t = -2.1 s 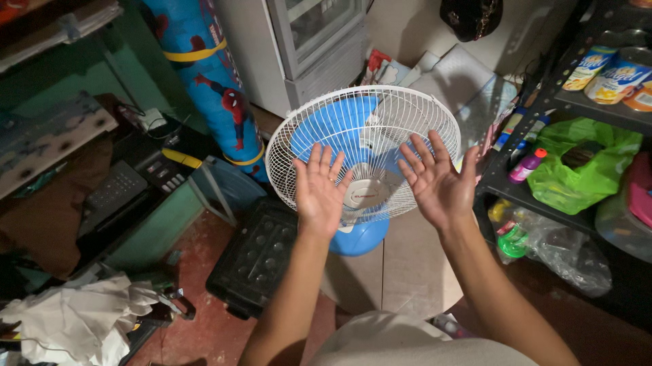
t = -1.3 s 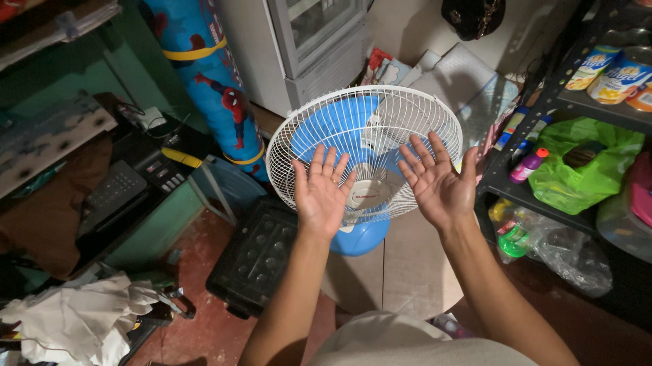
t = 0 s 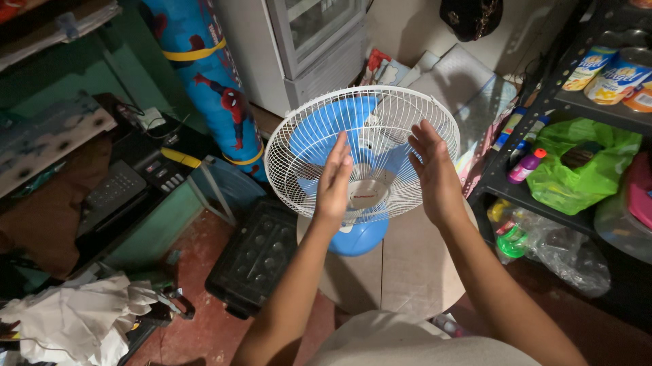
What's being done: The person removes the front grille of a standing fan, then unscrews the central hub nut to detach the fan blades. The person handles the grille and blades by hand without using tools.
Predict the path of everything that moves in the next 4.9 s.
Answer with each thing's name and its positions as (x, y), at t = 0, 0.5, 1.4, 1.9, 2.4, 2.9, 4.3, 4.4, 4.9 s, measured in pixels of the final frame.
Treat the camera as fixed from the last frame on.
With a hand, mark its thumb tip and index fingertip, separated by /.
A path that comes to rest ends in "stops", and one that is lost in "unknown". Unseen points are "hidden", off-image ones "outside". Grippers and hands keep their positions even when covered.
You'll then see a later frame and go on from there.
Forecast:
left hand: (348, 157)/(343, 133) (384, 154)/(371, 121) (428, 144)/(415, 106) (423, 135)/(420, 102) (418, 121)/(419, 95) (417, 117)/(416, 91) (419, 122)/(417, 101) stops
right hand: (443, 144)/(423, 123) (446, 138)/(429, 116) (448, 128)/(443, 105) (443, 122)/(441, 102) (437, 115)/(435, 99) (434, 109)/(430, 96) (420, 105)/(421, 106) stops

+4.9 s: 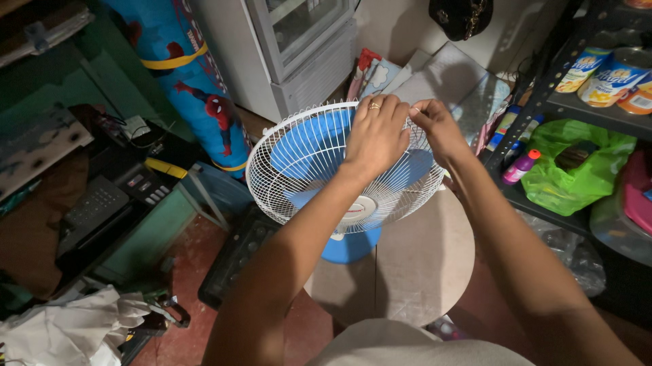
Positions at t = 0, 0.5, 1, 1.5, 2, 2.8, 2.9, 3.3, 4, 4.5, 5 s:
left hand: (408, 131)/(405, 109) (409, 132)/(406, 107) (408, 132)/(405, 107) (407, 132)/(404, 107) (405, 133)/(402, 108) (416, 147)/(419, 119) (415, 146)/(419, 120) (406, 145)/(405, 114) (362, 143)/(350, 109) (345, 141)/(326, 106) (318, 136)/(300, 110)
right hand: (412, 112)/(412, 110) (412, 112)/(415, 111) (412, 112)/(418, 110) (416, 106)/(418, 107) (426, 101)/(435, 121) (430, 113)/(430, 118) (430, 116)/(430, 119) (424, 114)/(432, 100) (372, 119)/(377, 104) (353, 122)/(356, 99) (330, 128)/(330, 103)

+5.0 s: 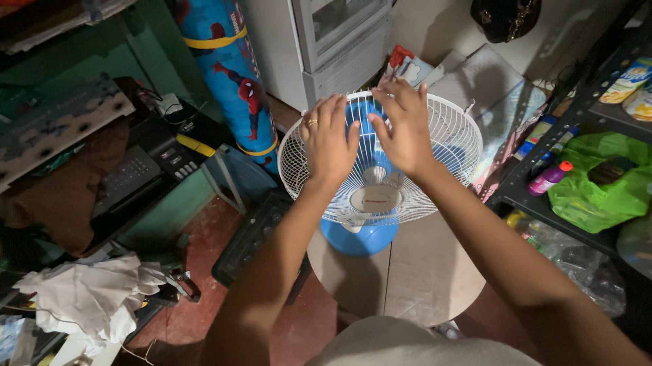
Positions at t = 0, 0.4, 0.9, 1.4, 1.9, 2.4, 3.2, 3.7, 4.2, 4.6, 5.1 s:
left hand: (357, 125)/(343, 97) (340, 120)/(325, 97) (318, 111)/(307, 102) (316, 107)/(306, 109) (313, 105)/(307, 109) (314, 105)/(312, 110) (315, 105)/(310, 109) (315, 105)/(305, 104) stops
right hand: (371, 118)/(375, 93) (360, 121)/(363, 94) (349, 120)/(352, 93) (346, 120)/(351, 90) (346, 121)/(350, 90) (345, 121)/(350, 88) (345, 121)/(349, 90) (345, 122)/(351, 91) (346, 121)/(351, 91) (375, 127)/(388, 94) (418, 152)/(459, 123)

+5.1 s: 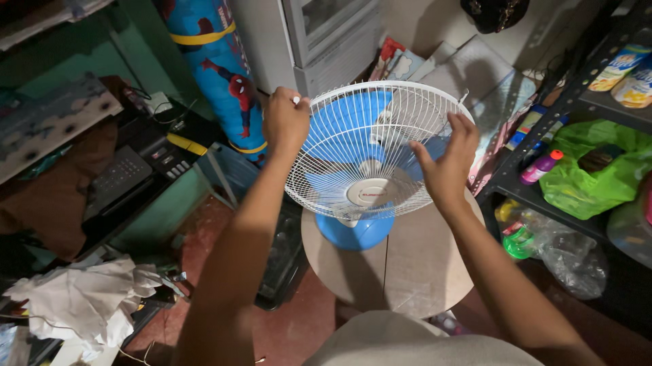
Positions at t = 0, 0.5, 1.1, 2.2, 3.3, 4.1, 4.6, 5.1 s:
white wire front fan grille: (377, 154) (377, 154) (371, 156) (370, 157) (359, 154) (358, 155) stops
left hand: (306, 100)/(296, 100) (315, 106)/(293, 92) (409, 168)/(390, 144) (417, 177)/(436, 132) (426, 160)/(454, 133) (427, 163)/(452, 138) (428, 166)/(449, 141) (434, 164)/(450, 139)
right hand: (411, 145)/(451, 114) (413, 145)/(451, 116) (413, 145)/(451, 116) (446, 159)/(446, 125) (459, 176)/(452, 174) (447, 180)/(437, 178) (447, 179)/(441, 177) (448, 183)/(443, 182)

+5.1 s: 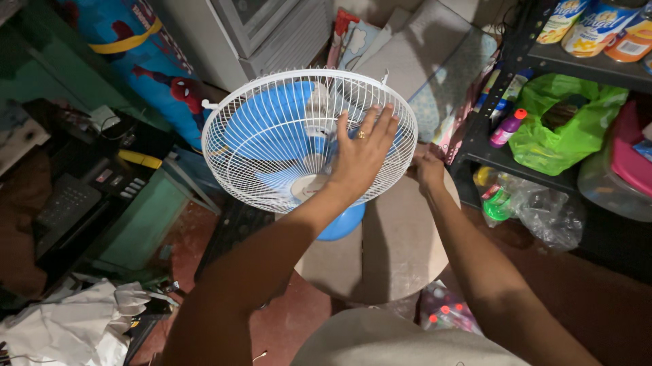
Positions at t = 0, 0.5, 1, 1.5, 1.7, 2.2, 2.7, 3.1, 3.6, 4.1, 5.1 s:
white wire front fan grille: (310, 145) (310, 146) (310, 146) (307, 146) (307, 147) (306, 146) (312, 146) (309, 146) (304, 144) (319, 143) (328, 143)
left hand: (381, 143)/(393, 115) (380, 145)/(393, 117) (379, 145)/(393, 117) (378, 148)/(392, 118) (379, 148)/(392, 118) (377, 151)/(390, 120) (360, 157)/(362, 128) (304, 166)/(278, 139) (242, 166)/(213, 153) (223, 193)/(220, 188) (247, 198)/(258, 198)
right hand: (414, 156)/(408, 155) (414, 156)/(408, 155) (412, 162)/(405, 160) (410, 169)/(392, 172) (403, 174)/(385, 176) (404, 145)/(423, 128) (382, 141)/(413, 117) (379, 143)/(409, 119) (385, 136)/(410, 117) (391, 135)/(414, 114) (399, 128)/(416, 116)

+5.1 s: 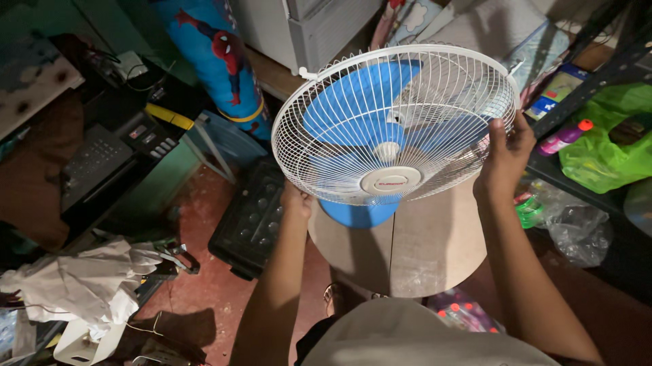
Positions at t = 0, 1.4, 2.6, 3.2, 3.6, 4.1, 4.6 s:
left hand: (289, 172)/(299, 173) (281, 173)/(299, 174) (282, 176)/(298, 174) (284, 174)/(302, 173) (282, 174)/(288, 172) (291, 167)/(297, 167) (290, 161)/(298, 160)
right hand: (497, 124)/(515, 111) (522, 65)/(506, 80) (527, 70)/(512, 85) (524, 71)/(509, 82) (527, 69)/(516, 87) (498, 66)/(517, 42) (296, 87)/(297, 71)

